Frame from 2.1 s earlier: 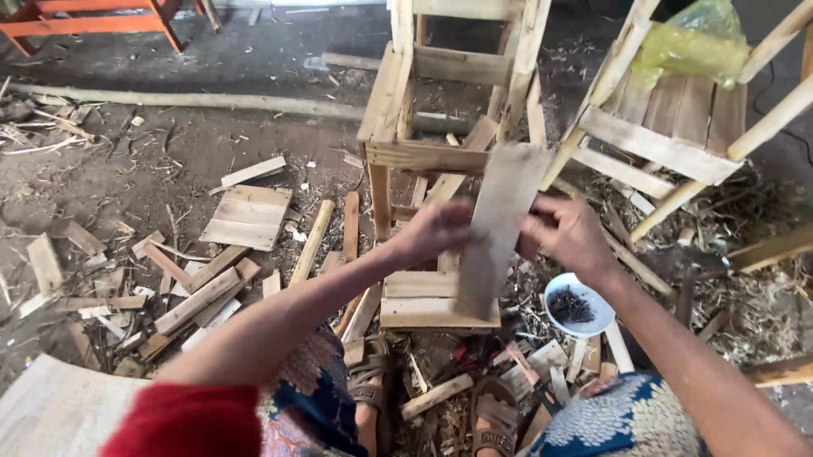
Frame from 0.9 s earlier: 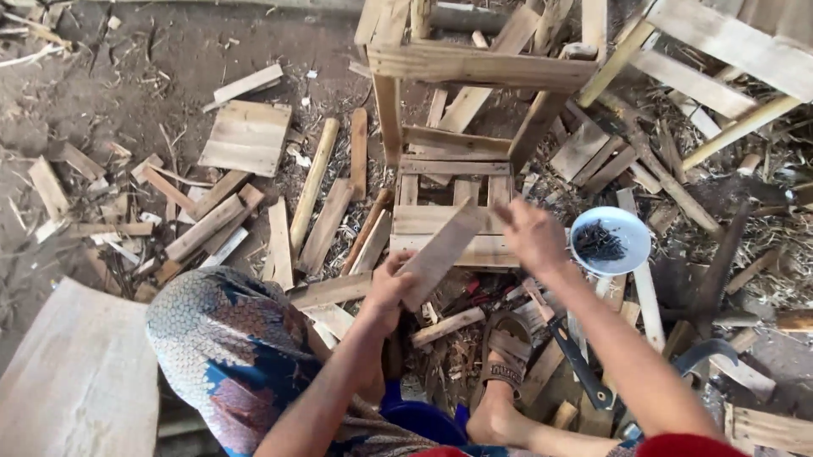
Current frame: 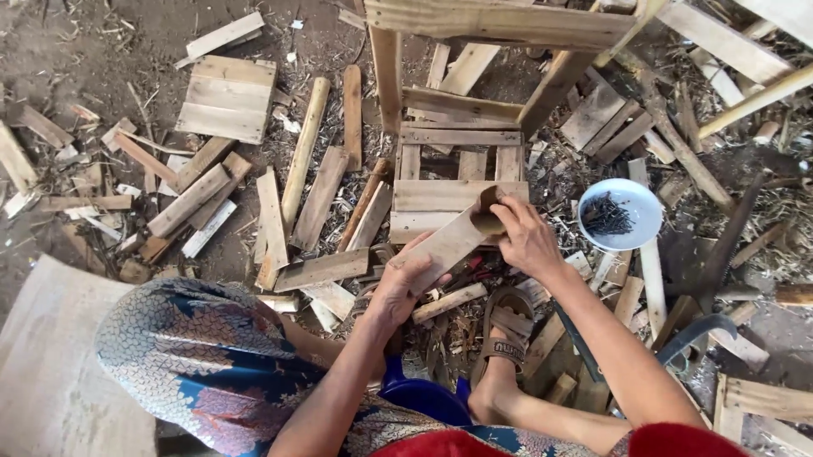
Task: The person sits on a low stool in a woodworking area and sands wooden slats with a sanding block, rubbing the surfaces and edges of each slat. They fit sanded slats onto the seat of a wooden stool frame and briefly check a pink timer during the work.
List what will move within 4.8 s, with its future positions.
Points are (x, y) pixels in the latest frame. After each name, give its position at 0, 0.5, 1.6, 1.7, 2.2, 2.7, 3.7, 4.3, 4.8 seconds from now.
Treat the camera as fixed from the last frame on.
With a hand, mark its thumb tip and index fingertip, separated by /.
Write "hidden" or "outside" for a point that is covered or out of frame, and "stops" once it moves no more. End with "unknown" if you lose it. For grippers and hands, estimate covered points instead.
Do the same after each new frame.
pale flat wooden slat: (448, 245) (448, 248) (465, 240) (462, 245) (461, 249) (460, 244) (459, 245) (465, 236) (463, 239)
small brown sandpaper piece: (488, 211) (488, 198) (513, 183) hidden hidden hidden hidden hidden (506, 198)
left hand: (433, 257)/(430, 232) (440, 263)/(437, 236) (446, 274)/(446, 241) (448, 273)/(449, 240) (447, 278)/(448, 243) (448, 277)/(446, 244) (439, 273)/(438, 250) stops
right hand: (501, 233)/(491, 205) (489, 222)/(492, 203) (507, 183)/(508, 178) (495, 189)/(497, 183) (483, 198)/(486, 194) (487, 195)/(491, 190) (495, 207)/(498, 205) (500, 226)/(498, 222) (504, 204)/(502, 199)

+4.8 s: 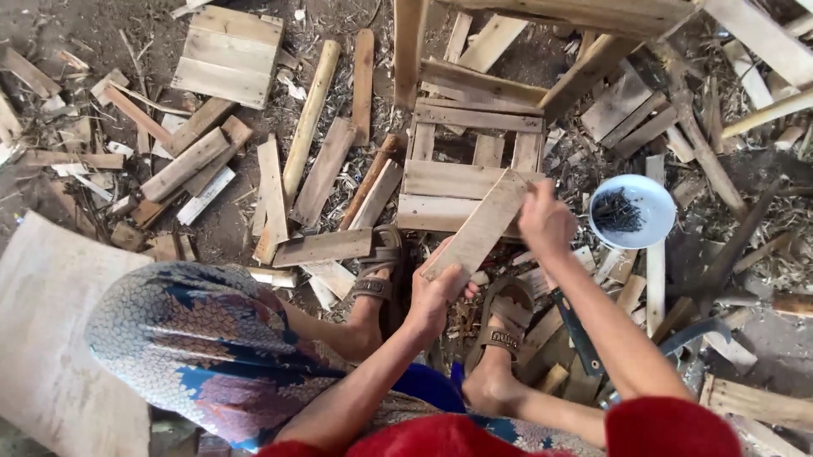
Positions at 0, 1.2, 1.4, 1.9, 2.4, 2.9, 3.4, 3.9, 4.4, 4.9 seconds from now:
pale flat wooden slat: (481, 231) (484, 228) (479, 232) (483, 237) (477, 230) (479, 225) (474, 236) (477, 239) (472, 238) (469, 242)
left hand: (460, 262)/(451, 234) (464, 264)/(465, 258) (461, 264)/(465, 264) (463, 266)/(465, 269) (463, 262)/(465, 265) (459, 262)/(460, 269) (460, 268)/(462, 270) (462, 273)/(458, 250) (461, 271)/(456, 243) (459, 269)/(456, 240)
right hand: (525, 196)/(523, 190) (512, 199)/(526, 200) (506, 216)/(512, 217) (504, 216)/(507, 213) (513, 201)/(520, 195) (509, 204)/(516, 225) (492, 217)/(497, 215) (508, 178)/(513, 179) (489, 199)/(495, 203) (489, 191)/(492, 185)

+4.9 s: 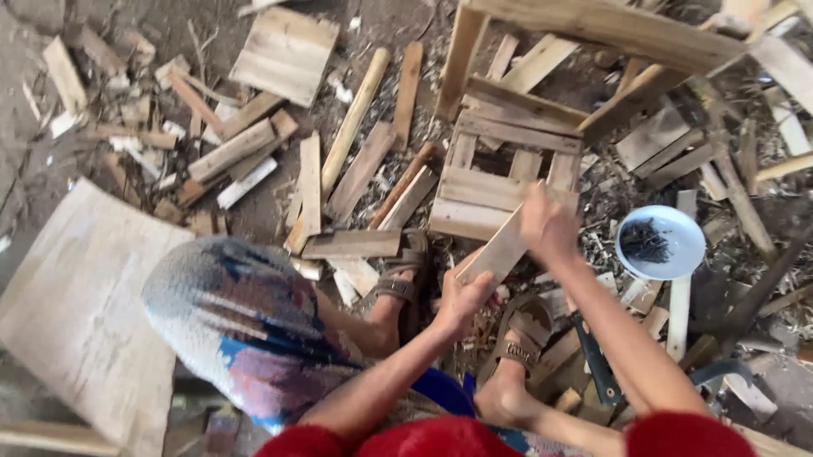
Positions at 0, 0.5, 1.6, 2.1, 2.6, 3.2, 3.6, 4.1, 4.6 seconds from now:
pale flat wooden slat: (502, 250) (504, 249) (503, 251) (507, 235) (530, 221) (518, 213) (515, 221) (503, 239) (497, 246)
small brown sandpaper piece: hidden hidden hidden hidden (644, 198) (627, 202) (590, 205) (533, 217) (527, 221)
left hand: (490, 275)/(488, 247) (489, 276)/(490, 246) (492, 275)/(494, 248) (491, 269)/(493, 243) (481, 271)/(485, 252) (474, 261)/(478, 255) (482, 266)/(482, 244) stops
right hand: (523, 204)/(526, 199) (526, 197)/(528, 197) (534, 188)/(539, 184) (545, 171)/(549, 171) (662, 183)/(665, 189) (640, 189)/(628, 186) (587, 188)/(594, 190) (539, 214)/(541, 211) (534, 236)/(526, 220)

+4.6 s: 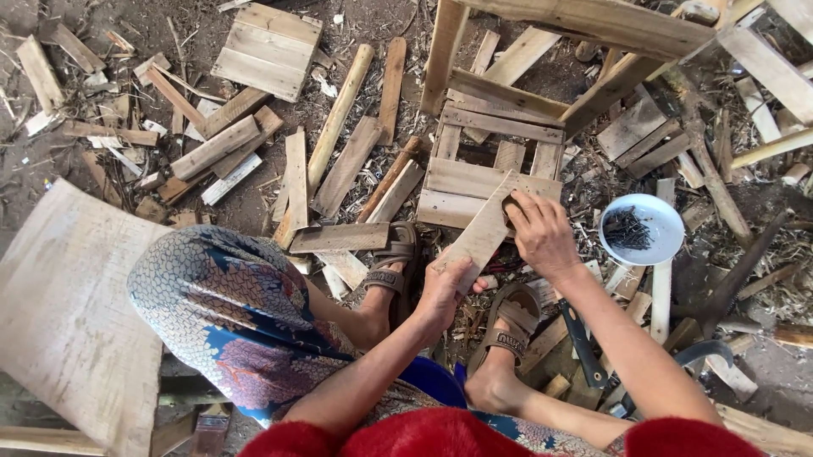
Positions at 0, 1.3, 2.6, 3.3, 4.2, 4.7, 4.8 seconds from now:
pale flat wooden slat: (483, 234) (494, 226) (503, 234) (490, 226) (490, 231) (491, 224) (484, 222)
small brown sandpaper piece: (512, 208) (532, 183) (518, 219) (525, 198) (514, 218) (520, 201) (502, 211)
right hand: (519, 223)/(510, 207) (536, 214)/(523, 186) (523, 225)/(517, 204) (531, 220)/(521, 195) (523, 239)/(511, 214) (522, 222)/(515, 196) (514, 230)/(503, 203)

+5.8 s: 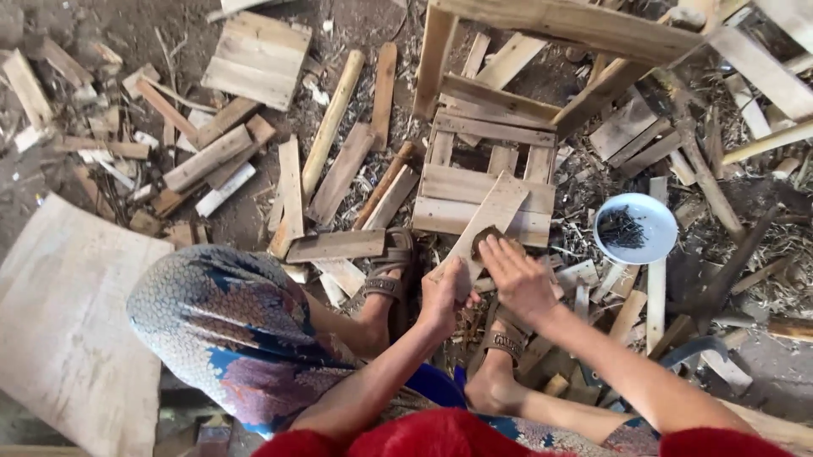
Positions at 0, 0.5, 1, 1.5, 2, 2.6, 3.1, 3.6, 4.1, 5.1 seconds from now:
pale flat wooden slat: (485, 230) (485, 237) (483, 236) (485, 240) (483, 237) (484, 240) (479, 244) (482, 238) (480, 246) (515, 208)
small brown sandpaper piece: (486, 242) (514, 189) (494, 217) (509, 184) (494, 202) (501, 183) (494, 193) (504, 178) (489, 185) (575, 193)
right hand: (501, 255)/(485, 235) (522, 206)/(508, 190) (516, 228)/(493, 211) (520, 197)/(505, 184) (515, 213)/(493, 196) (509, 195)/(497, 188) (501, 202)/(486, 193) (510, 197)/(495, 182) (488, 199)/(486, 192) (558, 185)/(560, 168)

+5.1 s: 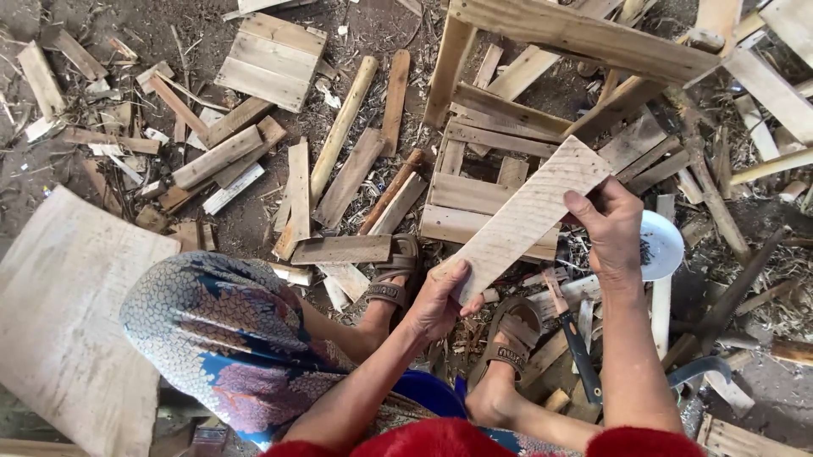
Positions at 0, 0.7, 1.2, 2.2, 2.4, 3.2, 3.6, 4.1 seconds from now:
pale flat wooden slat: (526, 217) (530, 220) (485, 221) (487, 218) (485, 222) (481, 222) stops
small brown sandpaper piece: (587, 206) (583, 216) (500, 222) (472, 252) (501, 214) (519, 197) (530, 190) (497, 198)
left hand: (465, 264)/(482, 263) (455, 257)/(487, 240) (448, 241)/(460, 237) (450, 241)/(458, 252) (451, 241)/(459, 248) (448, 243)/(456, 251) stops
right hand: (571, 197)/(574, 180) (592, 182)/(590, 178) (506, 225)/(504, 209) (486, 262)/(466, 244) (504, 237)/(490, 218) (528, 219)/(509, 204) (531, 213)/(515, 193) (504, 212)/(491, 201)

